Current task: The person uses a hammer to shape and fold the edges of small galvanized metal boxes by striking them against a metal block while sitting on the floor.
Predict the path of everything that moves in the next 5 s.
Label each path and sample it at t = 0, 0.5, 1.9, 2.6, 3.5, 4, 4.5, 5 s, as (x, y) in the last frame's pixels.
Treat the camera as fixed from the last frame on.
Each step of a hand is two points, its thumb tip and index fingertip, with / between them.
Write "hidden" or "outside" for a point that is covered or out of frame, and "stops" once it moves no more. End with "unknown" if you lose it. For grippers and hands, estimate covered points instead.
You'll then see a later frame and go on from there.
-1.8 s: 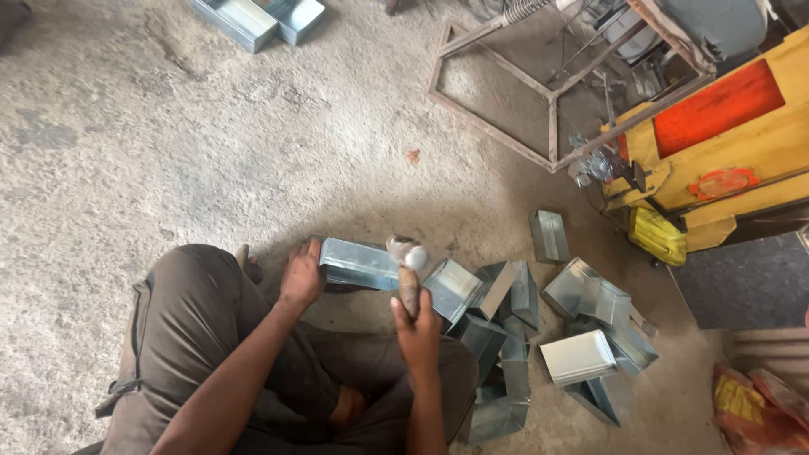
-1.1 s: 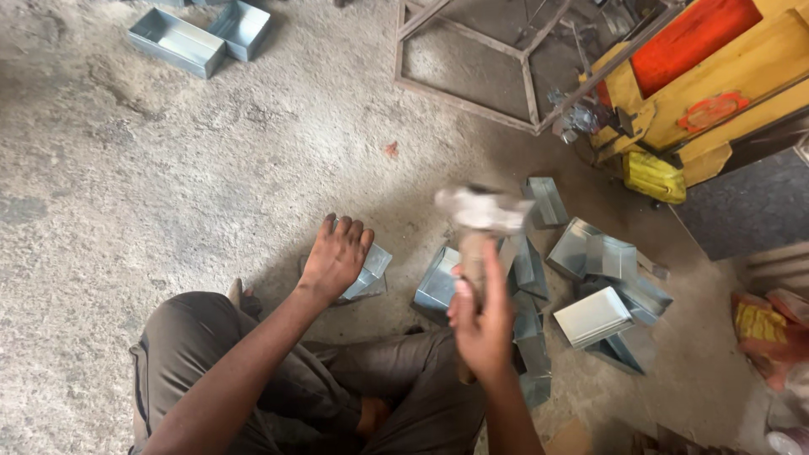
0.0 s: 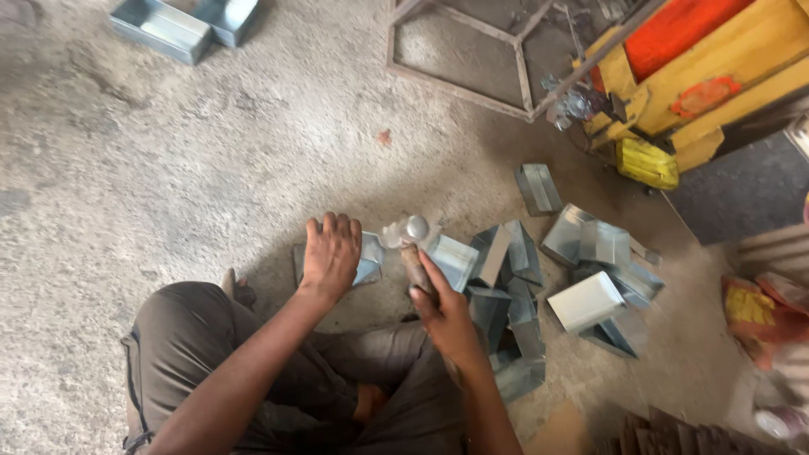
hammer with wooden handle: (418, 262) (408, 263) (380, 258) (404, 266) (402, 271) (392, 267) (546, 283) (388, 267)
galvanized metal box: (350, 258) (366, 257) (362, 261) (365, 258) (323, 264) (323, 263) (342, 322) (342, 321)
left hand: (345, 250)/(346, 227) (327, 265)/(327, 254) (332, 270)/(329, 259) (332, 269)/(327, 256) (327, 260)/(332, 249) (329, 256)/(333, 245) (340, 290)/(359, 301) (343, 297)/(357, 301)
right hand: (411, 291)/(421, 252) (399, 290)/(414, 250) (385, 292)/(390, 249) (396, 296)/(412, 258) (390, 293)/(407, 259) (387, 292)/(400, 261) (502, 314)/(566, 281) (386, 293)/(400, 261)

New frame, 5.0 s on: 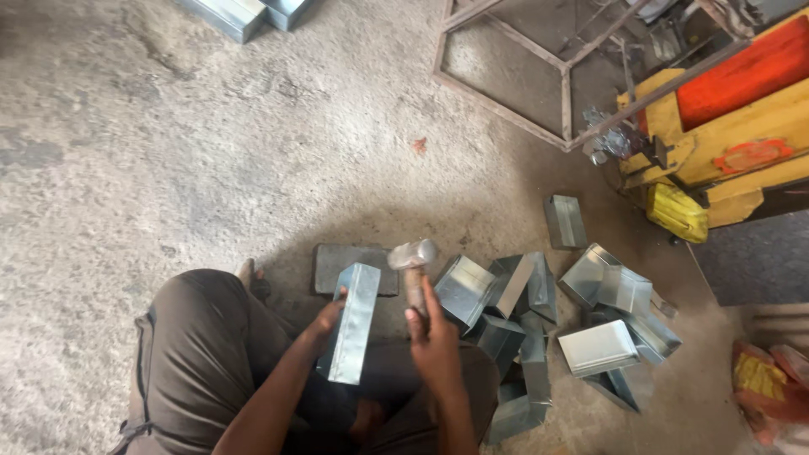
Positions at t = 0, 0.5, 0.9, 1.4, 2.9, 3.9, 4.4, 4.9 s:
hammer with wooden handle: (415, 282) (523, 313) (501, 286) (431, 281) (408, 288) (358, 277) (449, 296) (450, 314)
galvanized metal box: (350, 322) (377, 268) (370, 266) (364, 263) (335, 294) (343, 298) (343, 270) (356, 276)
left hand: (354, 298)/(368, 305) (344, 268)/(346, 253) (336, 268)/(335, 255) (331, 267)/(331, 250) (308, 289)/(302, 289) (317, 286)/(313, 287) (343, 273)/(346, 248) (312, 287)/(297, 250)
right hand: (409, 309)/(427, 278) (502, 349)/(544, 310) (468, 304)/(510, 273) (429, 309)/(448, 274) (398, 319)/(413, 290) (350, 307)/(364, 273) (433, 326)/(461, 295) (428, 341)/(468, 304)

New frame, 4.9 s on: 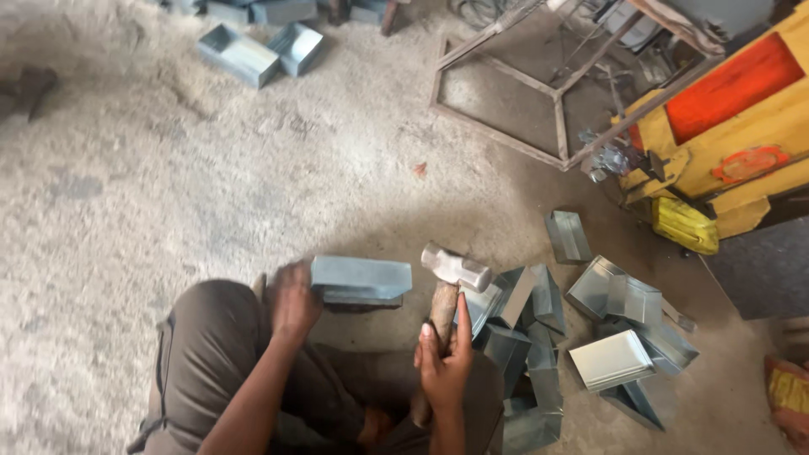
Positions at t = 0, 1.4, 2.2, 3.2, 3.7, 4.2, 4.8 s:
hammer with wooden handle: (445, 301) (433, 275) (478, 285) (414, 242) (423, 273) (356, 283) (367, 283)
galvanized metal box: (360, 279) (365, 263) (344, 266) (387, 265) (372, 291) (357, 315) (350, 311)
left hand: (319, 291)/(304, 256) (361, 253)/(367, 233) (351, 261)/(355, 247) (355, 280)/(346, 256) (349, 283)/(339, 281) (337, 300)/(331, 300) (331, 297)/(327, 300)
right hand: (425, 326)/(462, 291) (415, 293)/(439, 259) (463, 309)/(495, 274) (408, 276)/(429, 236) (415, 299)/(435, 262) (354, 305)/(363, 273) (362, 301)/(376, 271)

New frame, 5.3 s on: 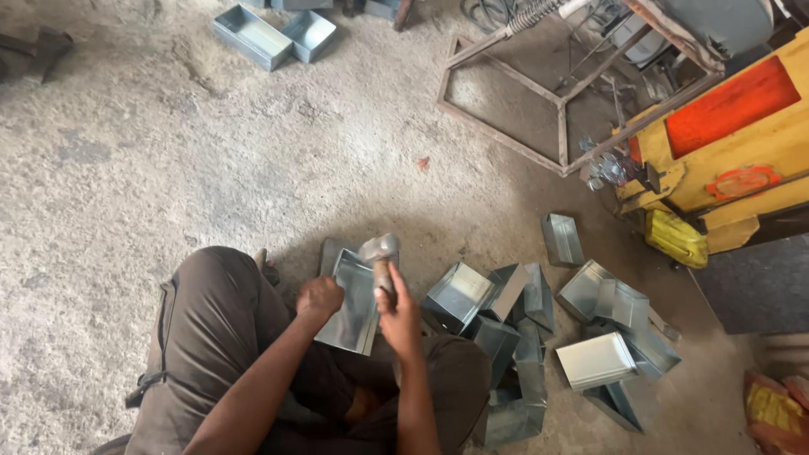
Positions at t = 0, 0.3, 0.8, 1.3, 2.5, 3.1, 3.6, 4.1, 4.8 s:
hammer with wooden handle: (382, 272) (436, 283) (440, 295) (418, 290) (433, 282) (429, 299) (422, 290) (433, 292) (479, 294)
galvanized metal box: (350, 301) (358, 273) (344, 258) (349, 269) (363, 263) (355, 283) (315, 157) (268, 8) (268, 8)
galvanized metal box: (459, 296) (459, 296) (459, 296) (459, 296) (459, 296) (459, 296) (459, 296) (459, 296) (450, 260)
left hand: (331, 290)/(329, 293) (350, 277)/(358, 289) (380, 281)/(372, 281) (319, 281)/(314, 263) (344, 264)/(379, 246) (341, 281)/(340, 256) outside/(206, 21) (348, 264)/(347, 244) (450, 295)/(448, 285)
right hand: (376, 292)/(391, 265) (427, 289)/(447, 271) (432, 299)/(448, 279) (412, 301)/(425, 282) (424, 291)/(442, 266) (422, 295)/(434, 282) (414, 294)/(429, 280) (426, 293)/(439, 278) (473, 298)/(491, 288)

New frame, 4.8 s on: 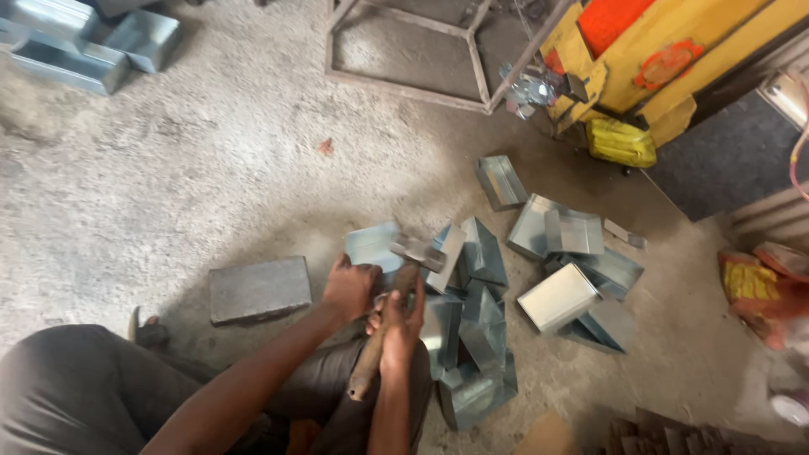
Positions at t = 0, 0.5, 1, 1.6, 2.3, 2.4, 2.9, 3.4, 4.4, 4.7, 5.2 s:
hammer with wooden handle: (402, 288) (380, 289) (383, 271) (342, 284) (334, 276) (351, 284) (366, 287) (340, 285) (350, 274) (339, 288) (334, 283)
galvanized metal box: (374, 253) (265, 265) (276, 259) (274, 253) (273, 290) (278, 294) (279, 284) (276, 254) (278, 251) (276, 264) (270, 295)
left hand: (379, 292)/(375, 282) (323, 270)/(314, 264) (289, 249)/(266, 219) (284, 250)/(267, 219) (279, 296)/(271, 253) (279, 285)/(272, 254) (293, 292)/(285, 248) (284, 262)/(273, 217) (290, 260)/(279, 218) (285, 274)/(277, 228) (279, 309)/(274, 262)
right hand: (393, 296)/(417, 276) (367, 298)/(394, 271) (359, 295)/(394, 261) (333, 306)/(349, 273) (326, 304)/(337, 267) (344, 310)/(357, 276) (354, 304)/(373, 275) (340, 299)/(357, 271) (337, 297)/(363, 263) (330, 308)/(344, 272) (329, 312)/(343, 281)

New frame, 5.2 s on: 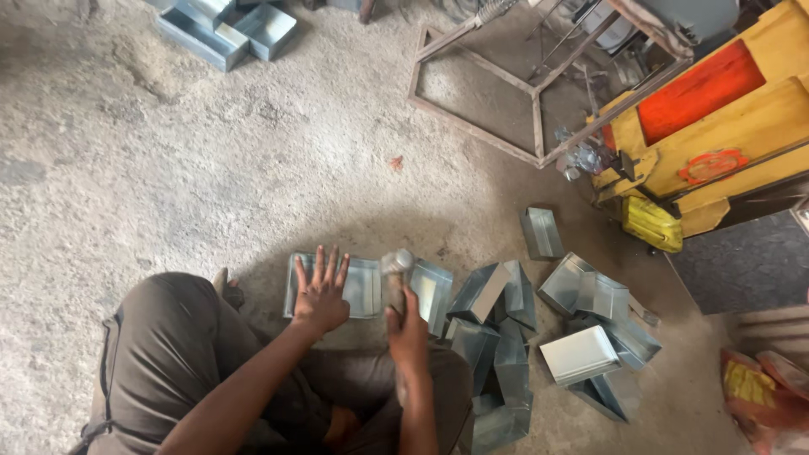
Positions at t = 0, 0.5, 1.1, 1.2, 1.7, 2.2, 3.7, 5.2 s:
hammer with wooden handle: (397, 288) (420, 299) (421, 305) (440, 306) (376, 294) (371, 282) (441, 311) (368, 294)
galvanized metal box: (334, 287) (335, 281) (330, 284) (335, 280) (357, 280) (356, 279) (325, 282) (354, 276)
left hand: (339, 301)/(344, 258) (334, 267)/(339, 255) (330, 272)/(335, 250) (312, 273)/(321, 240) (313, 290)/(307, 269) (307, 288)/(304, 267) (382, 284)/(356, 229) (306, 287)/(300, 266)
right hand: (388, 313)/(404, 288) (409, 314)/(431, 288) (412, 315)/(427, 287) (432, 322)/(453, 295) (366, 303)/(391, 280) (350, 300)/(377, 276) (440, 314)/(442, 303) (356, 311)/(376, 296)

